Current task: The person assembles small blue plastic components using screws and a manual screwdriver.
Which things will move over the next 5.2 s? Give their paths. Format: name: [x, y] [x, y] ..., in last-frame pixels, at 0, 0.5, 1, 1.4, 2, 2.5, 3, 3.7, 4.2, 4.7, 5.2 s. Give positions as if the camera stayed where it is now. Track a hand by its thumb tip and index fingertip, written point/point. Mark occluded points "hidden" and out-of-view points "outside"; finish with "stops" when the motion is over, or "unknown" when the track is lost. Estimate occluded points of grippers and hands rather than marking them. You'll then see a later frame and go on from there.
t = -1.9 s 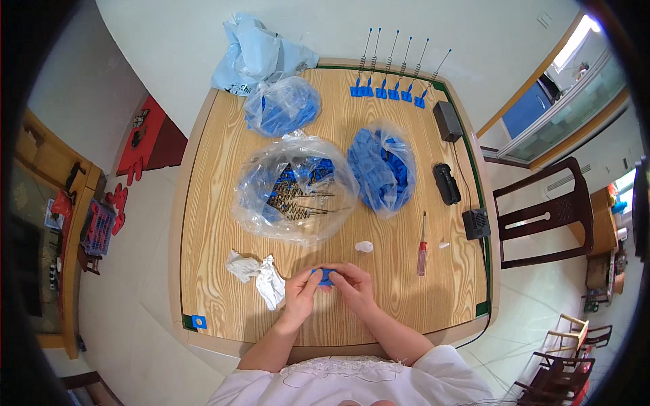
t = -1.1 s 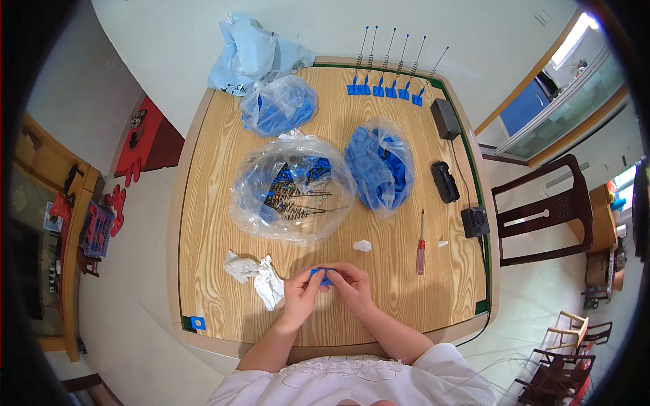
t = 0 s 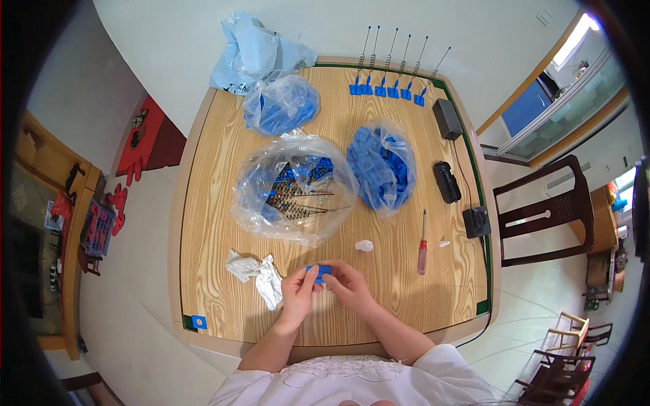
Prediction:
left hand: [315, 270]/[322, 271] [313, 268]/[322, 270] [314, 268]/[321, 274] [313, 267]/[320, 274] [315, 269]/[321, 272] [318, 270]/[325, 270] [316, 269]/[322, 272] [318, 270]/[318, 266] [322, 271]/[323, 269] [316, 269]/[319, 271] [301, 256]/[317, 267]
right hand: [327, 275]/[320, 266] [326, 278]/[321, 264] [322, 282]/[319, 263] [323, 281]/[320, 261] [325, 280]/[320, 263] [329, 273]/[322, 265] [324, 281]/[321, 266] [325, 277]/[326, 272] [327, 278]/[323, 260] [325, 279]/[322, 262] [327, 266]/[323, 253]

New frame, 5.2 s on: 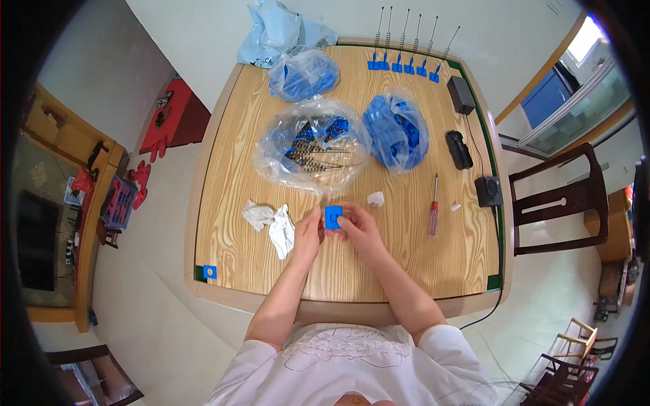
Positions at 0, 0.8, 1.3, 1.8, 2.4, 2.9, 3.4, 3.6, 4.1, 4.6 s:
small blue plastic square component: [333, 217] [328, 216] [329, 216] [326, 219] [321, 222] [325, 229] [324, 223] [325, 224] [321, 227] [322, 229]
left hand: [316, 209]/[330, 221] [321, 221]/[323, 210] [323, 225]/[318, 215] [319, 225]/[315, 219] [318, 227]/[314, 216] [321, 232]/[319, 222] stops
right hand: [339, 219]/[336, 207] [334, 218]/[331, 205] [331, 220]/[331, 208] [329, 223]/[327, 220] [330, 222]/[328, 215] [330, 226]/[329, 221] [329, 226]/[331, 218] [329, 227]/[331, 219] [326, 228]/[325, 222] [326, 230]/[326, 225]

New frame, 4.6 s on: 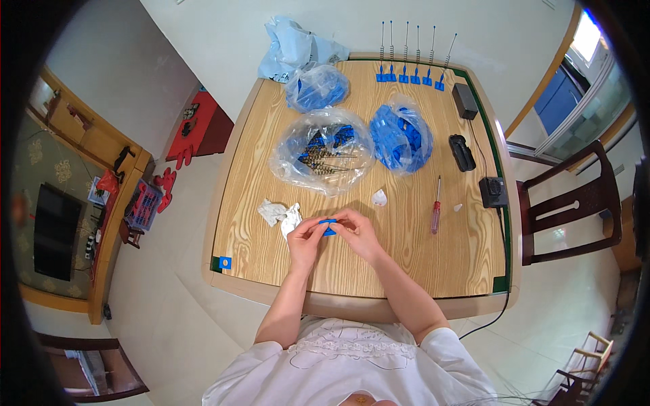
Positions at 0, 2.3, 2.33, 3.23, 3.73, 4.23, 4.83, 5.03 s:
small blue plastic square component: [329, 225] [328, 211] [328, 211] [325, 217] [331, 222] [332, 223] [319, 241] [328, 246]
left hand: [325, 225]/[325, 217] [327, 220]/[331, 229] [327, 220]/[331, 229] [321, 216]/[322, 212] [329, 221]/[329, 216] [329, 220]/[329, 217] [317, 234]/[318, 232] [321, 242]/[322, 238]

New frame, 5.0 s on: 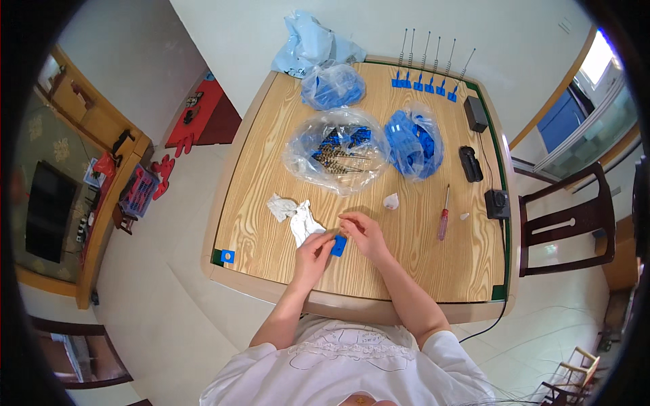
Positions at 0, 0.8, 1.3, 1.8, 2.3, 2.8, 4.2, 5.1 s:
crumpled white tissue: [304, 223] [304, 223] [310, 233] [312, 219] [311, 221] [314, 217] [318, 220] [314, 223]
left hand: [330, 241]/[331, 236] [284, 214]/[280, 204] [304, 227]/[303, 215] [311, 220]/[308, 212] [307, 218]/[304, 215] [308, 215]/[307, 215] [313, 236]/[303, 242] [312, 235]/[302, 242]
right hand: [347, 222]/[342, 217] [296, 206]/[297, 201] [317, 219]/[315, 212] [320, 210]/[316, 208] [322, 220]/[310, 210] [325, 213]/[329, 211] [328, 217]/[333, 214] [324, 218]/[321, 213]

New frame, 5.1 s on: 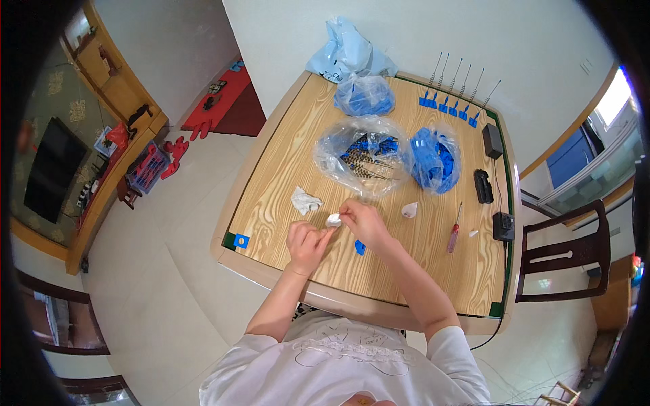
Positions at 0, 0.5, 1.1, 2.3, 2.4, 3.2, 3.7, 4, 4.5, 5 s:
left hand: [332, 231]/[323, 235] [336, 241]/[327, 242] [348, 274]/[330, 257] [347, 296]/[350, 273] [345, 298]/[351, 275] [338, 304]/[366, 272] [330, 240]/[331, 235] [351, 250]/[348, 236] [354, 240]/[357, 228] [362, 239]/[368, 232]
right hand: [344, 217]/[342, 212] [344, 245]/[341, 237] [352, 279]/[346, 269] [353, 292]/[349, 288] [353, 293]/[349, 289] [349, 295]/[344, 290] [364, 256]/[371, 236] [356, 254]/[362, 230] [366, 236]/[365, 230] [372, 239]/[374, 235]

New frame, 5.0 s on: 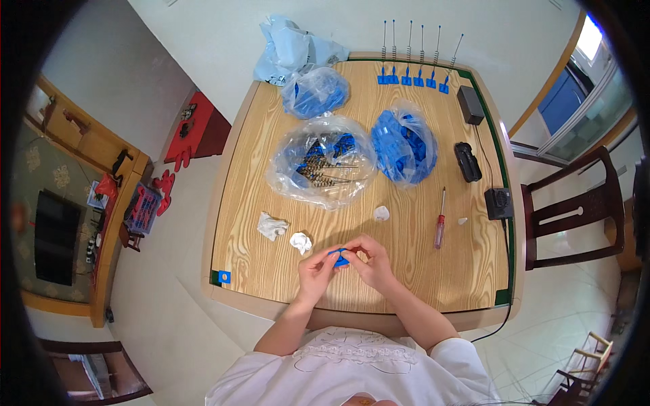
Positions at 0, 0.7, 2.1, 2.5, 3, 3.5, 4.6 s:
left hand: [334, 255]/[340, 246] [332, 251]/[339, 243] [325, 249]/[326, 241] [327, 250]/[327, 243] [328, 252]/[328, 246] [326, 253]/[329, 247] [334, 255]/[332, 241]
right hand: [344, 254]/[346, 249] [344, 249]/[347, 247] [334, 257]/[337, 262] [335, 258]/[336, 262] [333, 263]/[334, 258] [335, 261]/[333, 247] [342, 254]/[344, 248]

